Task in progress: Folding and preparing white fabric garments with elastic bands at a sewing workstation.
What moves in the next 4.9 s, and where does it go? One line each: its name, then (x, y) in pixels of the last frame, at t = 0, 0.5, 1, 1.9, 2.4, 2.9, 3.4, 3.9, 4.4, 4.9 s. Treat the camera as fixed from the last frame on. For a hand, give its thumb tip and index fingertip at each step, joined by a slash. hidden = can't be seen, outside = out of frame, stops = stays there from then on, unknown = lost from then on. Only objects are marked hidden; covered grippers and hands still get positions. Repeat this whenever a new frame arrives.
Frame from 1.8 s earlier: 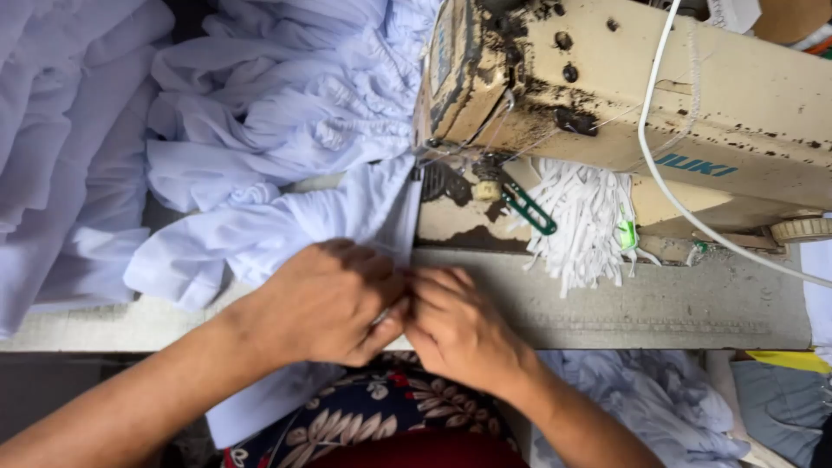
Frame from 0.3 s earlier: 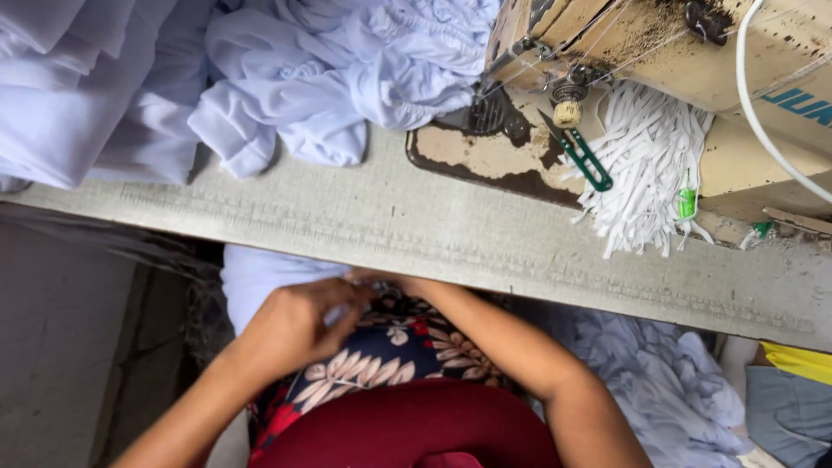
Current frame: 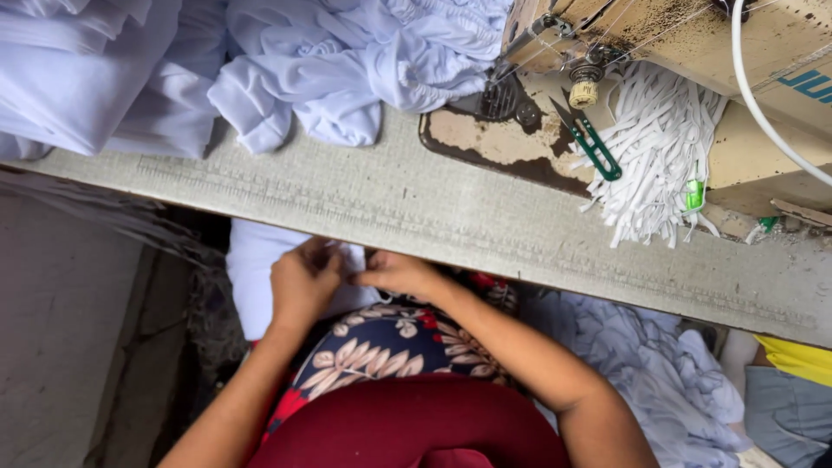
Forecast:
white fabric sleeve: (293, 266) (289, 275) (322, 301) (386, 316) (351, 278) (489, 246) (468, 204) (472, 198) (493, 178) (493, 178)
white elastic strip: hidden hidden hidden hidden hidden hidden hidden hidden (488, 221) (418, 175)
left hand: (340, 256)/(332, 243) (239, 238)/(247, 241) (453, 404)/(451, 408) (477, 396)/(548, 336) (293, 271)/(298, 188) (465, 174)/(444, 199) (480, 89)/(478, 76) (471, 91)/(480, 77) (429, 235)/(454, 227) (224, 133)/(229, 121)
right hand: (355, 279)/(364, 283) (367, 236)/(370, 237) (340, 312)/(334, 297) (410, 333)/(388, 316) (455, 353)/(441, 310) (521, 208)/(517, 232) (518, 105)/(534, 115) (612, 104)/(628, 85) (549, 217)/(533, 206) (586, 223)/(592, 209)

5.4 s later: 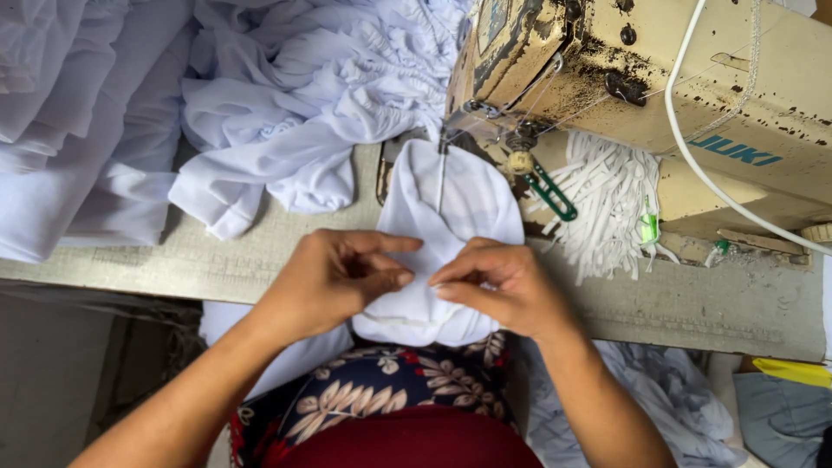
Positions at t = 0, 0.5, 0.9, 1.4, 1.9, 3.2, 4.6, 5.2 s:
white fabric sleeve: (439, 234) (439, 234) (439, 234) (428, 248) (430, 232) (443, 255) (369, 227) (356, 233)
white elastic strip: (419, 312) (415, 314) (445, 245) (443, 246) (441, 211) hidden hidden (409, 189)
left hand: (410, 285)/(421, 247) (426, 265)/(438, 238) (440, 174)/(442, 176) (432, 180)/(429, 162) (415, 166)/(434, 165) (479, 204)/(464, 141) (427, 212)/(453, 159) (284, 260)/(321, 221)
right hand: (436, 294)/(436, 276) (418, 273)/(419, 266) (458, 179)/(452, 173) (448, 188)/(459, 176) (472, 173)/(447, 171) (781, 242)/(744, 223) (499, 170)/(523, 169) (451, 250)/(446, 231)

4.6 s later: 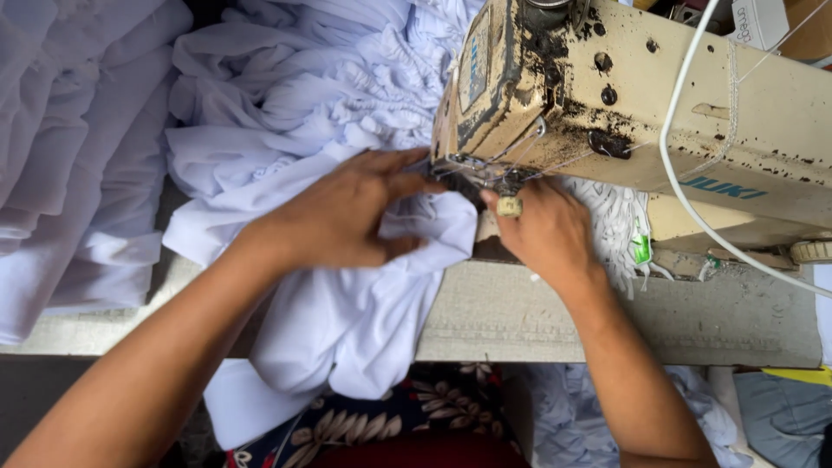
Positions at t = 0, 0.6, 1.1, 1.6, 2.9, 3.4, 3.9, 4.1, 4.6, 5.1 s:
white fabric sleeve: (358, 292) (337, 281) (285, 263) (294, 287) (273, 251) (307, 269) (301, 271) (281, 257) (262, 235) (270, 243)
white elastic strip: hidden (398, 228) (447, 251) (432, 263) hidden (442, 261) hidden hidden hidden hidden
left hand: (418, 251)/(441, 195) (275, 308)/(311, 267) (442, 289)/(411, 285) (428, 387)/(413, 352) (409, 317)/(396, 321) (425, 361)/(434, 350) (446, 348)/(385, 356) (405, 278)/(436, 258) (397, 201)/(416, 192) (433, 284)/(426, 244)
right hand: (488, 197)/(513, 194) (445, 286)/(438, 269) (448, 333)/(444, 341) (436, 347)/(428, 338) (418, 296)/(420, 272) (455, 317)/(450, 315) (439, 341)/(441, 336) (428, 325)/(419, 323) (427, 224)/(414, 220) (387, 350)/(405, 339)

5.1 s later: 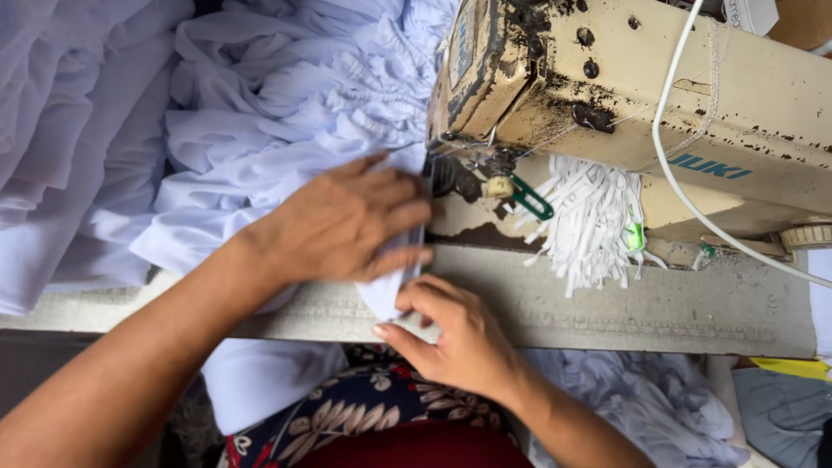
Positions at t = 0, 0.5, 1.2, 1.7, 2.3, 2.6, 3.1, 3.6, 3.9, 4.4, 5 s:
white fabric sleeve: (266, 221) (306, 248) (275, 230) (293, 227) (292, 234) (267, 216) (283, 236) (272, 197) (287, 210) stops
white fabric sleeve: (266, 380) (266, 380) (266, 380) (266, 380) (266, 380) (266, 380) (266, 380) (266, 380) (266, 380) (250, 364) (244, 366)
left hand: (426, 263)/(420, 227) (402, 346)/(428, 327) (408, 232)/(425, 220) (372, 330)/(356, 325) (397, 259)/(434, 231) (389, 216)/(417, 200) (412, 262)/(423, 245) (402, 178)/(409, 165) (359, 222)/(385, 210) (332, 344)/(310, 332) (304, 337)/(307, 332)
right hand: (381, 330)/(399, 320) (435, 317)/(442, 255) (422, 284)/(411, 281) (437, 271)/(417, 252) (421, 318)/(411, 311) (421, 253)/(413, 250) (414, 322)/(398, 314) (400, 226)/(389, 205) (373, 407)/(351, 369) (316, 328)/(312, 316) (300, 345)/(307, 347)

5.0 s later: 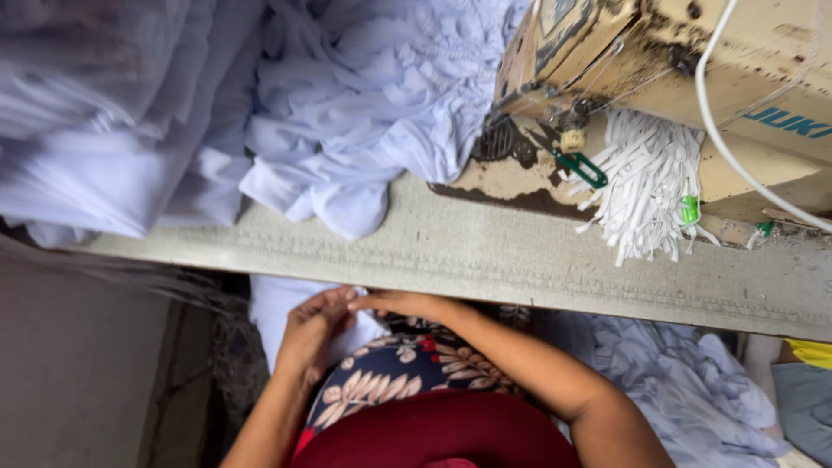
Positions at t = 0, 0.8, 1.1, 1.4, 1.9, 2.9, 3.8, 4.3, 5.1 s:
white fabric sleeve: (299, 316) (357, 315) (353, 299) (369, 305) (381, 342) (375, 328) (441, 307) (491, 262) (474, 235)
left hand: (350, 296)/(352, 292) (330, 286)/(331, 296) (405, 313)/(402, 304) (430, 327)/(427, 321) (379, 342)/(379, 338) (364, 340)/(370, 280) (495, 354)/(505, 274) (482, 195)/(476, 192) (473, 114)/(473, 104)
right hand: (349, 301)/(352, 307) (416, 291)/(412, 291) (432, 278)/(431, 290) (432, 275)/(430, 282) (438, 362)/(427, 336) (483, 342)/(474, 329) (475, 363)/(478, 287) (534, 189)/(541, 205) (623, 108)/(637, 97)

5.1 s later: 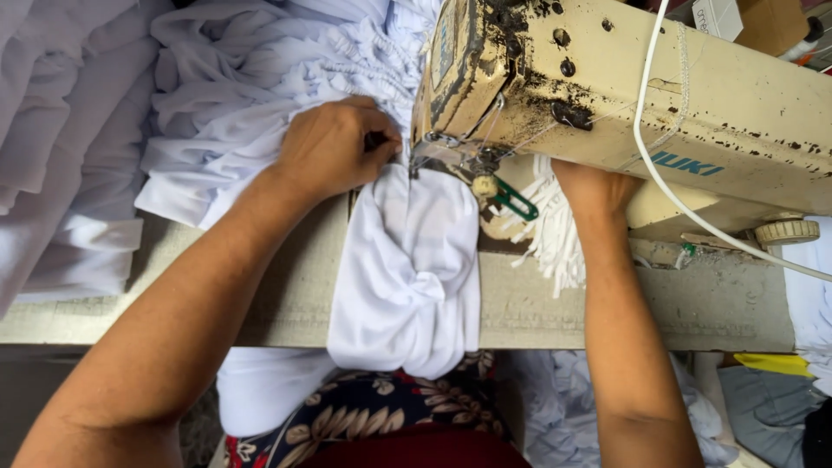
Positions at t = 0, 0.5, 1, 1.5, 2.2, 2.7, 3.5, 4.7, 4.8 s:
white elastic strip: hidden (472, 278) (384, 302) (354, 264) (406, 313) (413, 267) (418, 282) hidden hidden
left hand: (394, 150)/(394, 139) (451, 309)/(472, 250) (240, 324)/(250, 309) (149, 262)/(166, 252) (401, 314)/(417, 273) (404, 223)/(407, 221) (410, 206)/(404, 184) (440, 212)/(437, 159) (451, 216)/(431, 161)
right hand: (544, 138)/(556, 127) (453, 294)/(441, 286) (513, 306)/(511, 297) (543, 269)/(537, 264) (393, 316)/(413, 309) (423, 222)/(418, 215) (427, 205)/(424, 193) (619, 204)/(626, 216) (705, 219)/(702, 222)

